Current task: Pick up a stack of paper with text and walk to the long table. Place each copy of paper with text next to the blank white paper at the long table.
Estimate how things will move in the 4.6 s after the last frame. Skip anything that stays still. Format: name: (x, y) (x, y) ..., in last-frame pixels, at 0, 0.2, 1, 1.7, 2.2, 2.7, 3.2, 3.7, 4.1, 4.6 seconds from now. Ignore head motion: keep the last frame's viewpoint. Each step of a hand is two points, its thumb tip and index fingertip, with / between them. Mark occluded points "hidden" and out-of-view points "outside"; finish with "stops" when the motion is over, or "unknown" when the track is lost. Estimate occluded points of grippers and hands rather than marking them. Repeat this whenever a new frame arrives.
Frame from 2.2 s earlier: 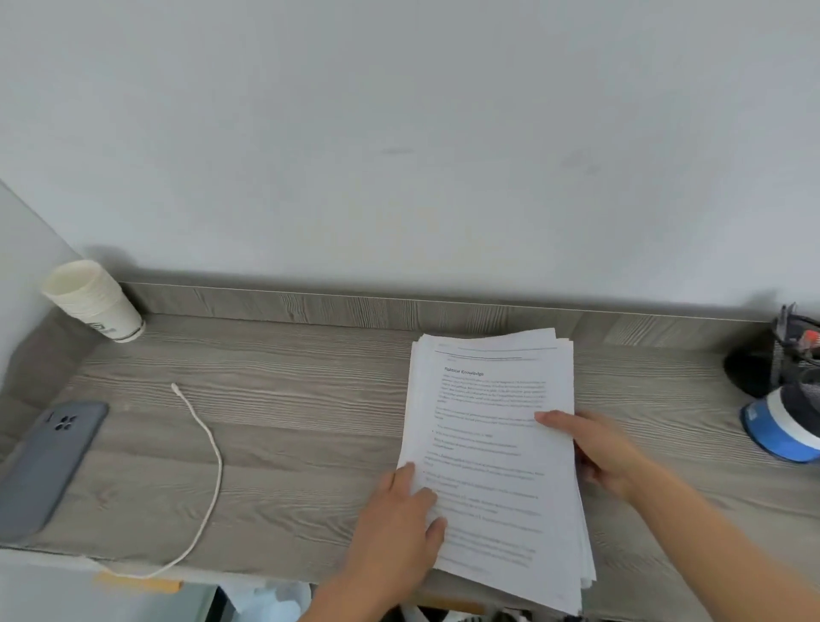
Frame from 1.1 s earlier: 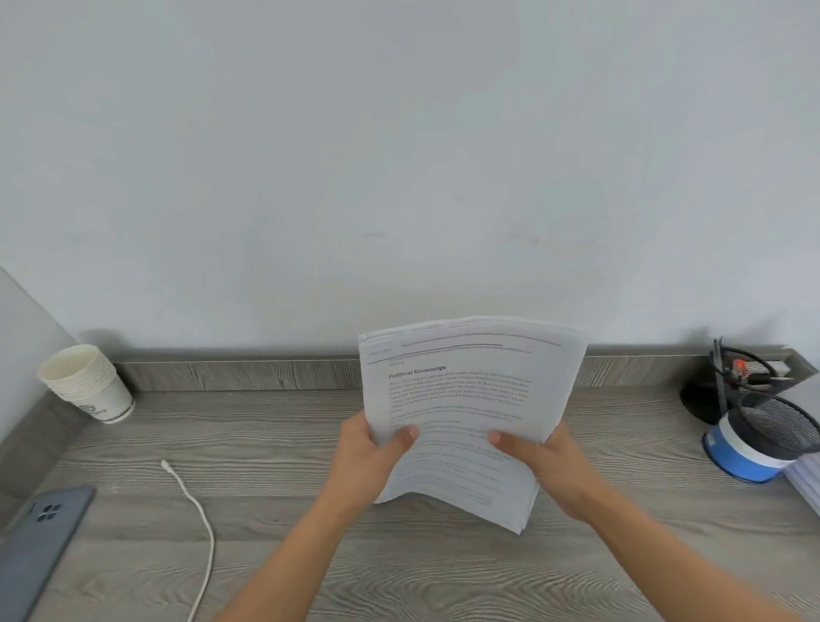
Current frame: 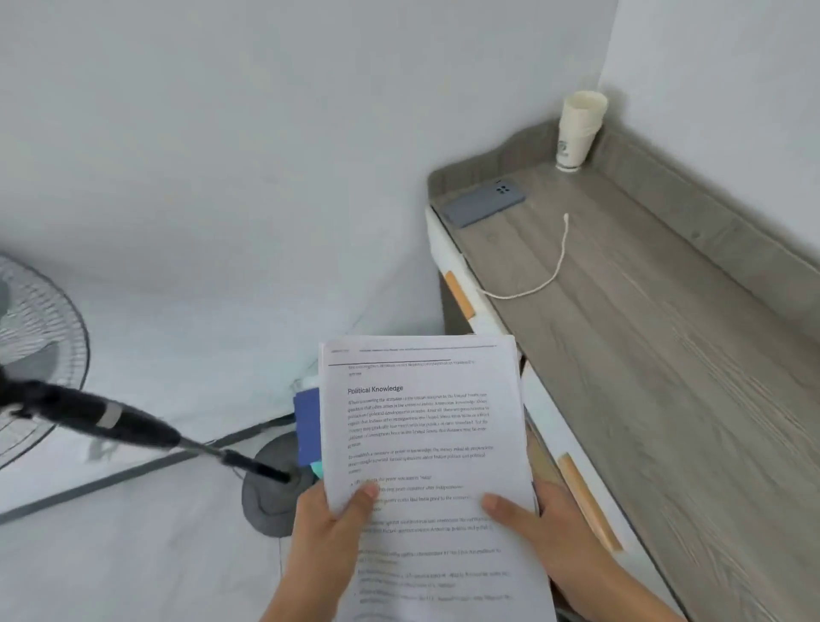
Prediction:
printed papers titled Political Knowledge: (429, 494) (330, 557) outside outside outside outside outside hidden hidden hidden
left hand: (372, 487)/(383, 473) (251, 592)/(261, 575) outside outside outside unknown
right hand: (483, 497)/(473, 479) (371, 548)/(361, 533) outside outside outside outside outside unknown

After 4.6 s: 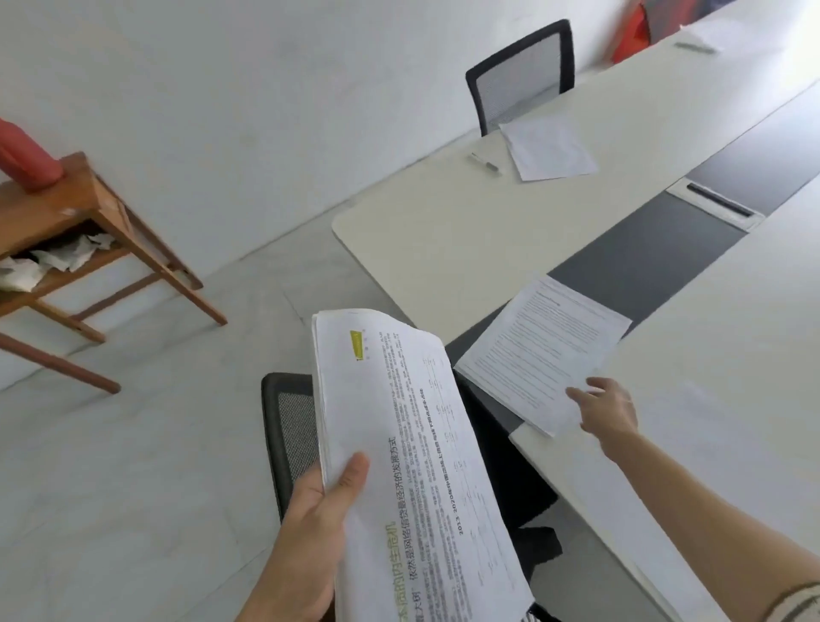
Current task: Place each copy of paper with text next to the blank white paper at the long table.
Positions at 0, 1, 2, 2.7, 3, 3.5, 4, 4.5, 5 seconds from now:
printed papers with yellow logo: (416, 481) hidden hidden outside outside outside outside outside outside
left hand: (370, 462)/(383, 450) outside unknown

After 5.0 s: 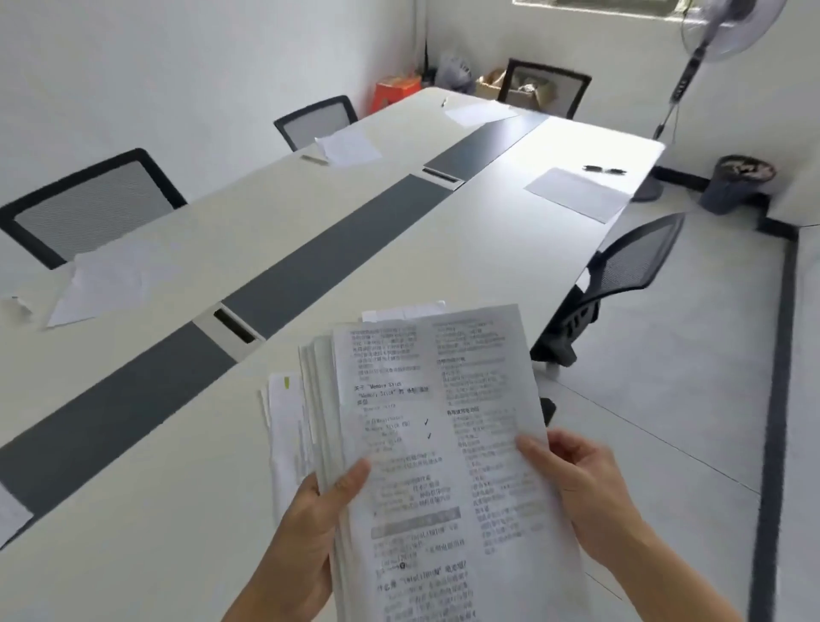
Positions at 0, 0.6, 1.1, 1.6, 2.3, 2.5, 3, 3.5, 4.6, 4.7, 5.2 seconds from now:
printed papers with two text columns: (455, 468) (793, 472) (798, 310) (771, 249) (641, 192) (608, 169) (560, 180) (545, 219) (539, 226) stops
printed papers with diagram: hidden hidden hidden hidden hidden hidden (581, 115) (566, 146) (721, 91) (765, 84) outside
left hand: (370, 469)/(391, 447) (715, 433)/(707, 438) (721, 281)/(716, 293) (667, 203)/(660, 218) (632, 161)/(622, 174) (590, 143)/(577, 164) (538, 154)/(533, 166) (529, 162)/(511, 189) (664, 122)/(649, 140) (691, 124)/(680, 139) (794, 119)/(786, 132)
right hand: (521, 443)/(516, 453) outside outside (812, 246)/(800, 260) (664, 169)/(653, 170) (627, 162)/(620, 166) (580, 173)/(577, 176) (569, 201)/(562, 201) (683, 161)/(678, 173) (722, 153)/(715, 162) outside

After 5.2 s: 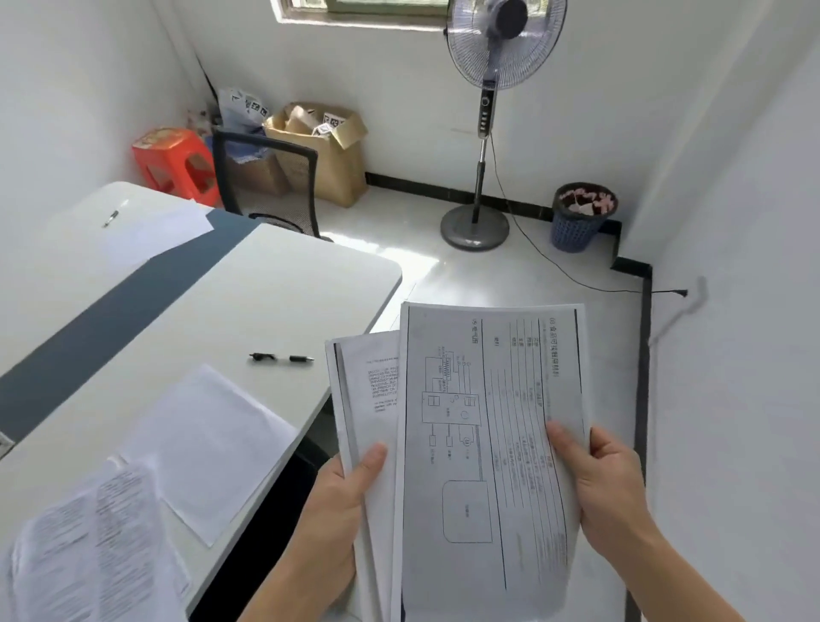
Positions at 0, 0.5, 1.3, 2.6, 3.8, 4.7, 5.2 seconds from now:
printed papers with diagram: (489, 455) (547, 293) (515, 150) (283, 157) (198, 262) stops
printed papers with short paragraph: (372, 410) (453, 290) (454, 169) (305, 160) (232, 166) (254, 75) (190, 67)
printed papers with dense text on gray: hidden hidden hidden hidden hidden (214, 55) (145, 56)
left hand: (386, 447)/(402, 445) (455, 262)/(462, 270) (443, 150)/(446, 156) (292, 158)/(296, 167) (216, 164)/(214, 163) (233, 57)/(234, 58) (166, 58)/(167, 58)
right hand: (550, 425)/(543, 431) (580, 286)/(573, 294) (528, 146)/(525, 150) (266, 143)/(270, 150) (216, 188)/(215, 194) (254, 65)/(256, 77) (188, 52)/(191, 58)

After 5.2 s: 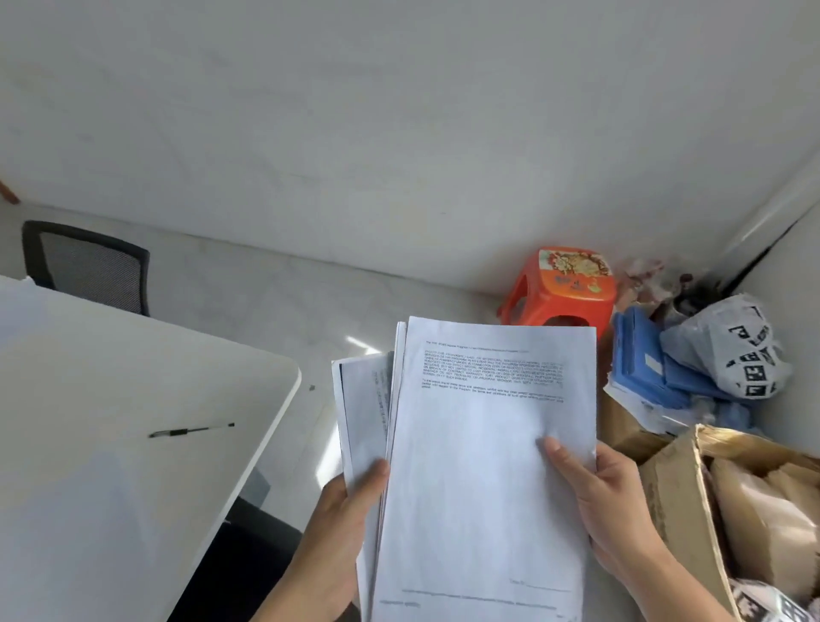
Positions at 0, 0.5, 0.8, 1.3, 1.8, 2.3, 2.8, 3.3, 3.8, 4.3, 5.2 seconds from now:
printed papers with short paragraph: (487, 475) (487, 270) (436, 243) (325, 180) (226, 188) (77, 260) (23, 353) (24, 345) (24, 345) (24, 345) hidden
printed papers with dense text on gray: (363, 410) (391, 259) (347, 249) (242, 201) (190, 237) (151, 282) (47, 337) outside (50, 166) (100, 108) outside
left hand: (396, 460)/(403, 458) (425, 278)/(424, 277) (385, 249)/(388, 265) (274, 204)/(284, 206) (159, 219)/(174, 223) (110, 272)/(125, 262) (14, 336)/(27, 329) outside (1, 151)/(14, 162) (54, 103)/(70, 110) outside
right hand: (543, 444)/(538, 451) (518, 266)/(512, 278) (459, 237)/(455, 243) (350, 178)/(348, 187) (233, 174)/(237, 180) (71, 248)/(75, 249) (11, 341)/(21, 341) outside (50, 151)/(55, 165) (105, 96)/(109, 106) (1, 79)/outside

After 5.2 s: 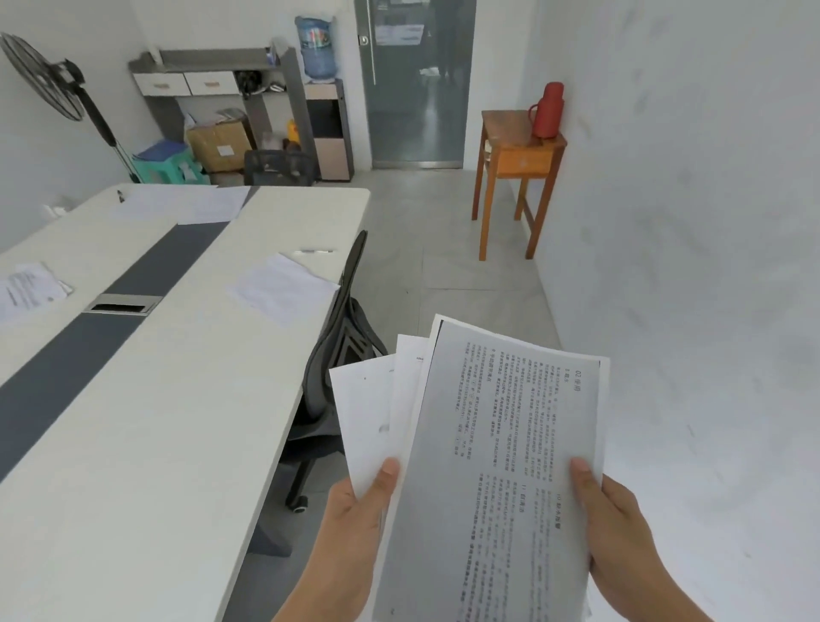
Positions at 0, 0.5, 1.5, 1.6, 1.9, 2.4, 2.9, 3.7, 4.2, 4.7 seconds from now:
printed papers with dense text on gray: (493, 481) (399, 308) (222, 356) (220, 356) (223, 356) (223, 356) (223, 356) (223, 356) (222, 356) (227, 368)
white pen: (314, 251) (314, 251) (314, 251) (314, 251) (314, 251) (314, 251) (306, 250) (279, 285) (270, 276) (270, 276)
left hand: (401, 455)/(414, 459) (345, 305)/(353, 311) (205, 387)/(205, 389) (205, 374)/(212, 382) (235, 333)/(236, 329) (304, 299)/(289, 297) (311, 303)/(301, 291) (308, 301)/(296, 299) (247, 330)/(228, 338) (229, 394)/(193, 401)
right hand: (577, 457)/(543, 466) (434, 281)/(419, 294) (239, 338)/(242, 338) (240, 339)/(242, 338) (268, 298)/(269, 296) (310, 269)/(297, 266) (312, 250)/(310, 249) (288, 282)/(276, 276) (264, 280)/(255, 280) (219, 337)/(222, 336)

